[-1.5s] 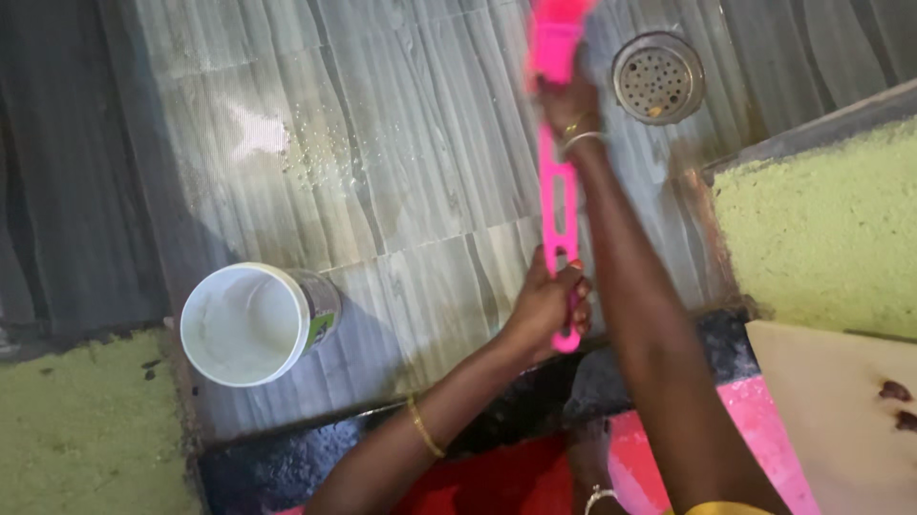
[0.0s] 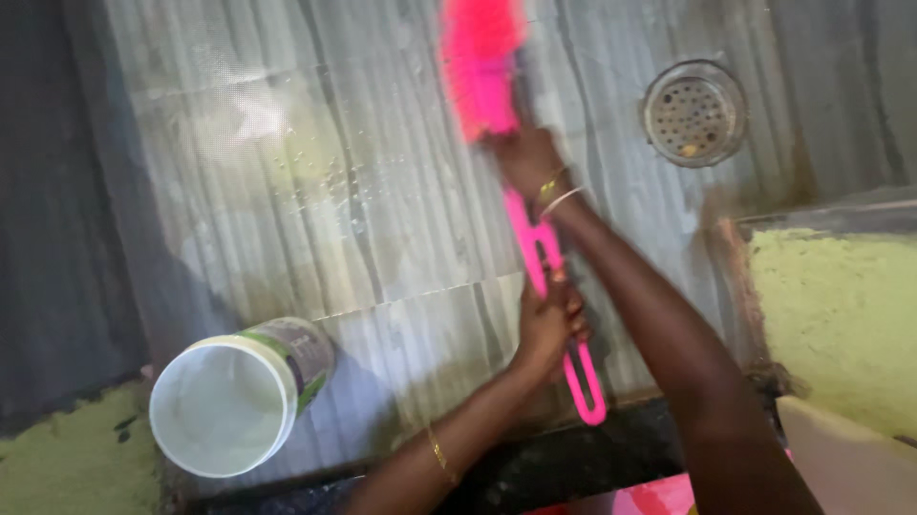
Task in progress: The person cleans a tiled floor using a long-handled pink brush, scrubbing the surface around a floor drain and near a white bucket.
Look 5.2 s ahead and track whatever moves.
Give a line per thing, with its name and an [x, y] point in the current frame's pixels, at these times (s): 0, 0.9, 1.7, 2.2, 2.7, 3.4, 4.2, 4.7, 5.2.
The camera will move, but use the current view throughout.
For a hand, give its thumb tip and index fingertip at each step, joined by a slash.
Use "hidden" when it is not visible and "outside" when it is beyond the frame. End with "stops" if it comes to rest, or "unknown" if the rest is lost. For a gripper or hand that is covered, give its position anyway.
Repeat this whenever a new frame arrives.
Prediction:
long-handled pink scrub brush: [521, 207] [343, 224] [477, 230] [526, 222] [578, 217] [552, 178] [573, 123] [600, 140] [639, 180]
left hand: [549, 267]/[554, 261] [421, 261]/[427, 249] [520, 286]/[537, 290] [562, 285]/[576, 298] [608, 303]/[617, 313] [587, 311]/[534, 238] [615, 157]/[589, 131] [623, 135]/[620, 150] [670, 185]/[658, 201]
right hand: [487, 136]/[519, 78] [266, 182]/[258, 102] [402, 151]/[427, 76] [480, 137]/[485, 124] [554, 121]/[572, 86] [556, 130]/[551, 79] [571, 74]/[572, 48] [593, 83]/[611, 46] [639, 123]/[661, 98]

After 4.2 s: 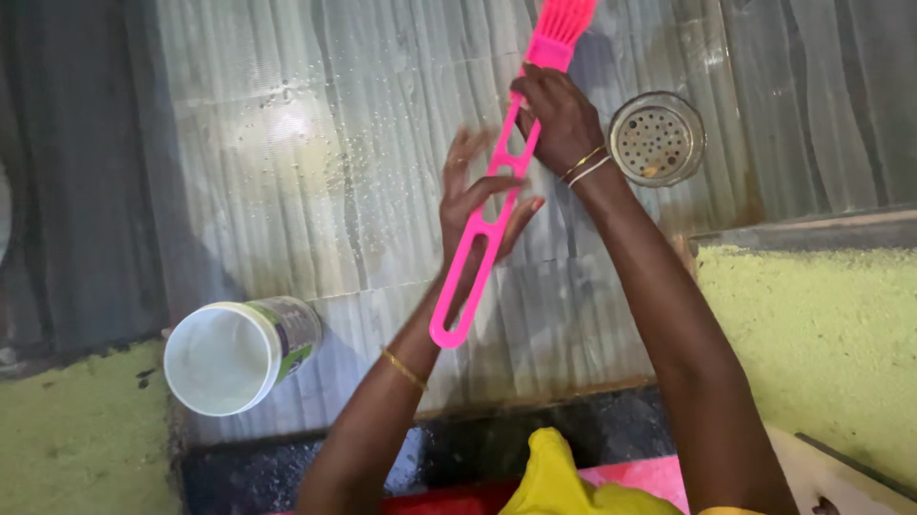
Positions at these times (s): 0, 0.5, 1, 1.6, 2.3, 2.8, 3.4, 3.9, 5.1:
long-handled pink scrub brush: [512, 157] [535, 173] [575, 210] [596, 214] [624, 234] [612, 259] [628, 238] [613, 225] [570, 237]
left hand: [536, 192]/[508, 169] [534, 175]/[535, 186] [586, 218]/[575, 232] [606, 240]/[603, 242] [625, 290]/[621, 276] [622, 314]/[627, 295] [616, 290]/[628, 270] [615, 274]/[618, 256] [582, 291]/[586, 268]
right hand: [521, 109]/[520, 87] [541, 117]/[555, 85] [586, 154]/[607, 132] [626, 155]/[627, 127] [655, 178]/[655, 148] [637, 179]/[630, 154] [652, 170]/[650, 143] [637, 148]/[636, 124] [571, 159]/[567, 130]

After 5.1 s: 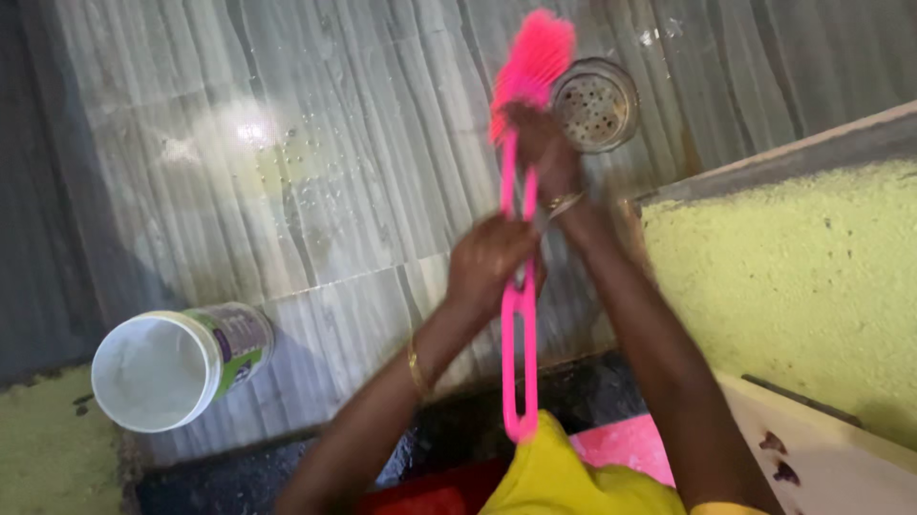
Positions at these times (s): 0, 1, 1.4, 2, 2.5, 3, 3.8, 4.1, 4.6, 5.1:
long-handled pink scrub brush: [519, 215] [404, 243] [418, 194] [333, 213] [375, 244] [437, 235] [402, 311] [416, 207] [371, 178] [353, 193]
left hand: [535, 266]/[533, 243] [476, 284]/[448, 274] [460, 248]/[450, 233] [369, 276]/[359, 253] [417, 311]/[407, 296] [449, 308]/[446, 290] [439, 366]/[428, 354] [446, 276]/[443, 268] [397, 237]/[391, 230] [378, 243]/[370, 228]
right hand: [513, 138]/[503, 109] [372, 178]/[345, 165] [383, 124]/[359, 103] [297, 149]/[257, 139] [346, 185]/[319, 164] [417, 178]/[400, 143] [375, 231]/[339, 217] [408, 152]/[372, 121] [331, 122]/[328, 92] [311, 130]/[303, 104]

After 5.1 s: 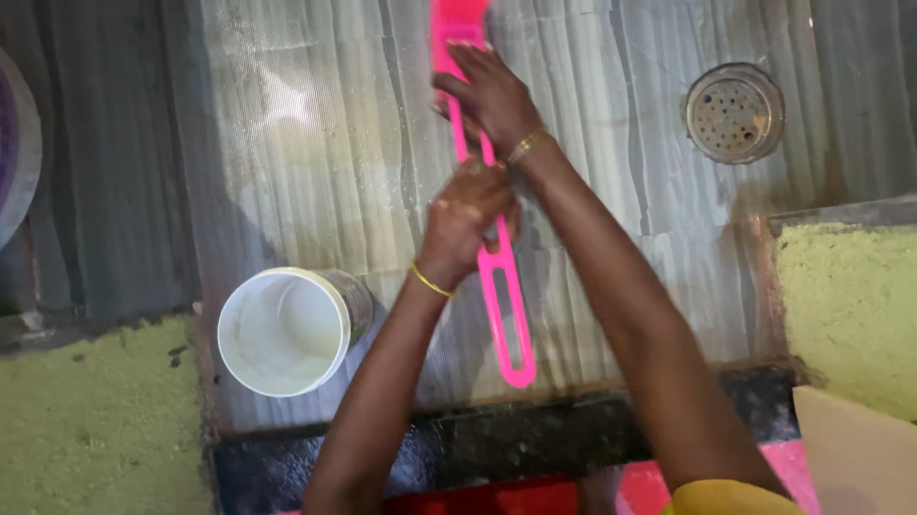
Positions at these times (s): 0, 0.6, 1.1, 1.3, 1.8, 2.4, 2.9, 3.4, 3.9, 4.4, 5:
long-handled pink scrub brush: [480, 175] [537, 181] [555, 155] [565, 193] [590, 209] [641, 134] [607, 182] [650, 155] [585, 157] [563, 158] [697, 87]
left hand: [508, 228]/[504, 211] [566, 238]/[547, 223] [591, 200]/[569, 186] [617, 245]/[585, 230] [643, 250]/[617, 226] [680, 179]/[671, 169] [655, 211]/[645, 203] [689, 188]/[676, 180] [636, 186]/[621, 178] [618, 168]/[609, 168] [721, 125]/[721, 108]
right hand: [442, 105]/[440, 78] [505, 100]/[509, 68] [540, 86]/[532, 56] [554, 142]/[541, 113] [579, 146]/[578, 114] [652, 63]/[655, 43] [610, 110]/[607, 87] [640, 100]/[654, 69] [586, 91]/[577, 56] [577, 91]/[570, 67] [708, 57]/[714, 26]

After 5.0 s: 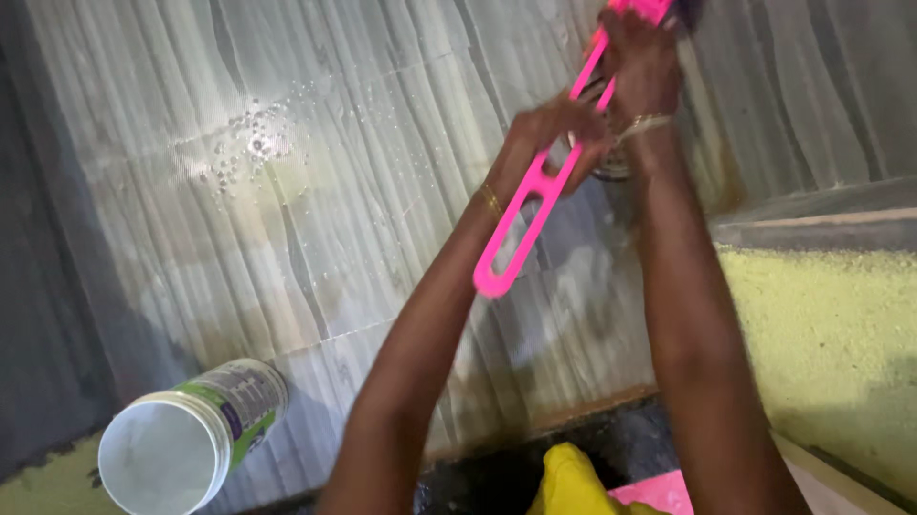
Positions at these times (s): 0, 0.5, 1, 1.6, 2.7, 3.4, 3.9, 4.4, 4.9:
long-handled pink scrub brush: [585, 103] [556, 125] [550, 154] [451, 205] [422, 210] [404, 219] [461, 224] [388, 223] [410, 223]
left hand: [597, 157]/[590, 141] [580, 168]/[568, 157] [565, 190]/[552, 185] [420, 225]/[441, 198] [499, 255]/[493, 236] [454, 275]/[453, 262] [492, 289]/[503, 291] [432, 292]/[441, 291] [435, 300]/[449, 298]
right hand: [606, 56]/[604, 23] [564, 62]/[557, 29] [536, 63]/[526, 39] [444, 113]/[413, 85] [382, 169]/[396, 148] [342, 168]/[362, 120] [403, 158]/[426, 106] [333, 167]/[354, 107] [357, 157]/[387, 116]

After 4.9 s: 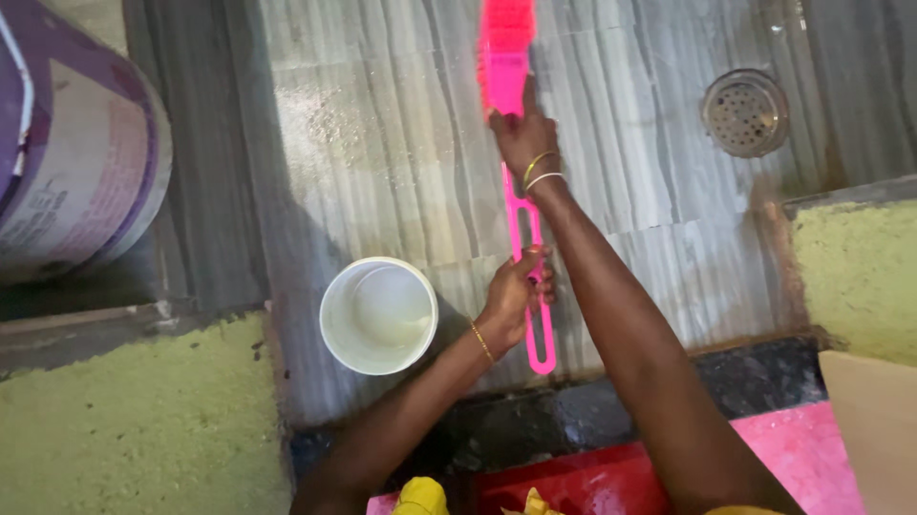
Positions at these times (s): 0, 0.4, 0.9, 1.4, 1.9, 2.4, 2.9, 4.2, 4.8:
long-handled pink scrub brush: [517, 183] [580, 213] [609, 220] [631, 217] [622, 228] [645, 242] [711, 236] [713, 235] [723, 172]
left hand: [532, 255]/[544, 255] [588, 288]/[596, 305] [612, 301]/[624, 324] [646, 300]/[655, 316] [655, 317]/[667, 340] [666, 333]/[676, 346] [706, 319]/[707, 308] [732, 326]/[731, 319] [729, 264]/[725, 264]
right hand: [480, 119]/[509, 88] [547, 155]/[582, 113] [587, 150]/[619, 111] [613, 144]/[655, 114] [598, 170]/[632, 130] [640, 169]/[685, 135] [720, 149]/[755, 132] [707, 153]/[743, 128] [697, 89]/[744, 63]

